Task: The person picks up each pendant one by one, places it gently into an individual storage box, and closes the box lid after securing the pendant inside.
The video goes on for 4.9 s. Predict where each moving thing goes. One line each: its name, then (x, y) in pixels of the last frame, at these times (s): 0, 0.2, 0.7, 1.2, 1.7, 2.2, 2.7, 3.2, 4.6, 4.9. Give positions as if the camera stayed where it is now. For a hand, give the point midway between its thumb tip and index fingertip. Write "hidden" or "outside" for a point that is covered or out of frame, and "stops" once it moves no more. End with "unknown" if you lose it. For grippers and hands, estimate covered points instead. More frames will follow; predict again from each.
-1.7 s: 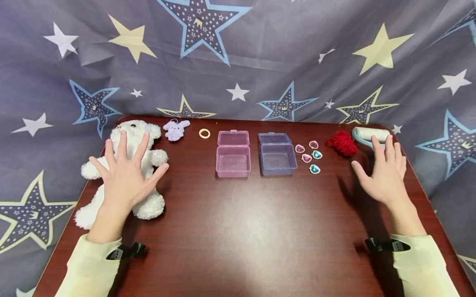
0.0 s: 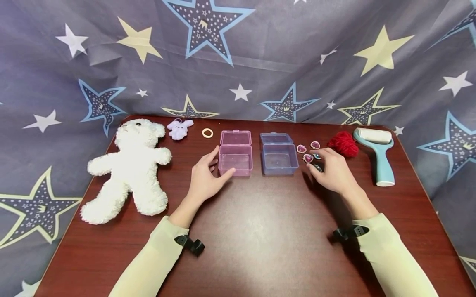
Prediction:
pink heart pendant: (308, 158) (308, 158) (308, 158) (307, 158) (307, 161) (313, 144) (276, 131) (246, 135) (228, 158) (228, 159)
right hand: (305, 158) (302, 158) (301, 158) (301, 159) (300, 161) (304, 145) (269, 132) (239, 136) (225, 161) (226, 161)

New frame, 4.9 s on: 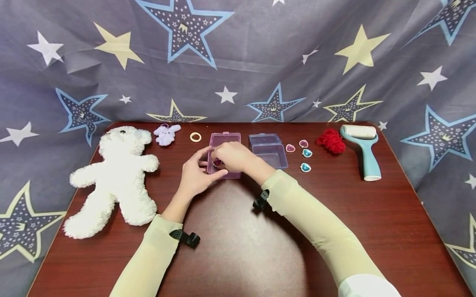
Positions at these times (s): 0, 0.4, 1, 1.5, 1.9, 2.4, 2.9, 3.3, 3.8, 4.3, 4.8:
right hand: (215, 165) (214, 165) (214, 165) (212, 164) (214, 148) (250, 117) (282, 122) (287, 136) (283, 148) stops

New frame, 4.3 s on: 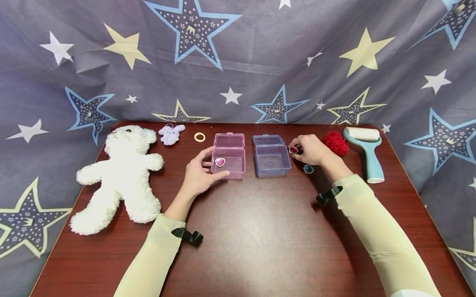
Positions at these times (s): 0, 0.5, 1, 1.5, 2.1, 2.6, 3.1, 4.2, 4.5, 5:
pink heart pendant: (294, 150) (293, 147) (288, 133) (256, 135) (233, 146) (226, 157) (225, 165) (222, 169) stops
right hand: (287, 152) (286, 148) (281, 135) (249, 136) (226, 148) (220, 158) (219, 166) (218, 172) stops

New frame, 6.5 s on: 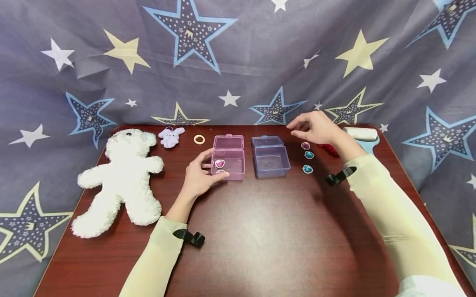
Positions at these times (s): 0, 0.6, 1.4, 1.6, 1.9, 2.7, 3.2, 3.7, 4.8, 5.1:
pink heart pendant: (306, 146) (306, 146) (305, 145) (304, 144) (304, 144) (289, 129) (263, 128) (245, 137) (233, 156) (232, 161)
right hand: (285, 131) (298, 138) (297, 144) (296, 144) (297, 145) (281, 129) (255, 129) (235, 138) (224, 156) (224, 163)

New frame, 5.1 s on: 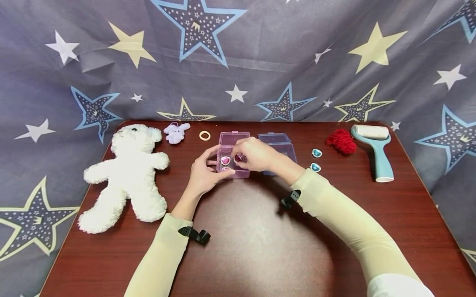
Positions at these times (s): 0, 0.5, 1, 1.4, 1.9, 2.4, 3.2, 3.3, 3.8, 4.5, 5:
right hand: (230, 161) (231, 165) (232, 165) (232, 167) (232, 166) (231, 167) (230, 154) (230, 147) (237, 126) (237, 132) (238, 133)

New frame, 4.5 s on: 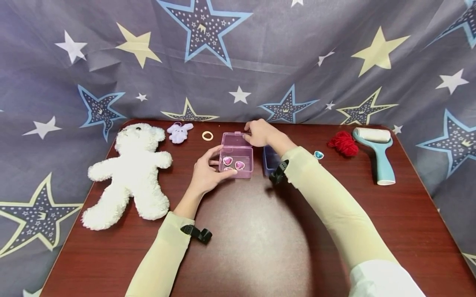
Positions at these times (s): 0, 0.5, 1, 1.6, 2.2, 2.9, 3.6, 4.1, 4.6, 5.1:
right hand: (240, 132) (240, 133) (242, 123) (238, 133) (237, 153) (235, 161) (234, 165) (231, 161) stops

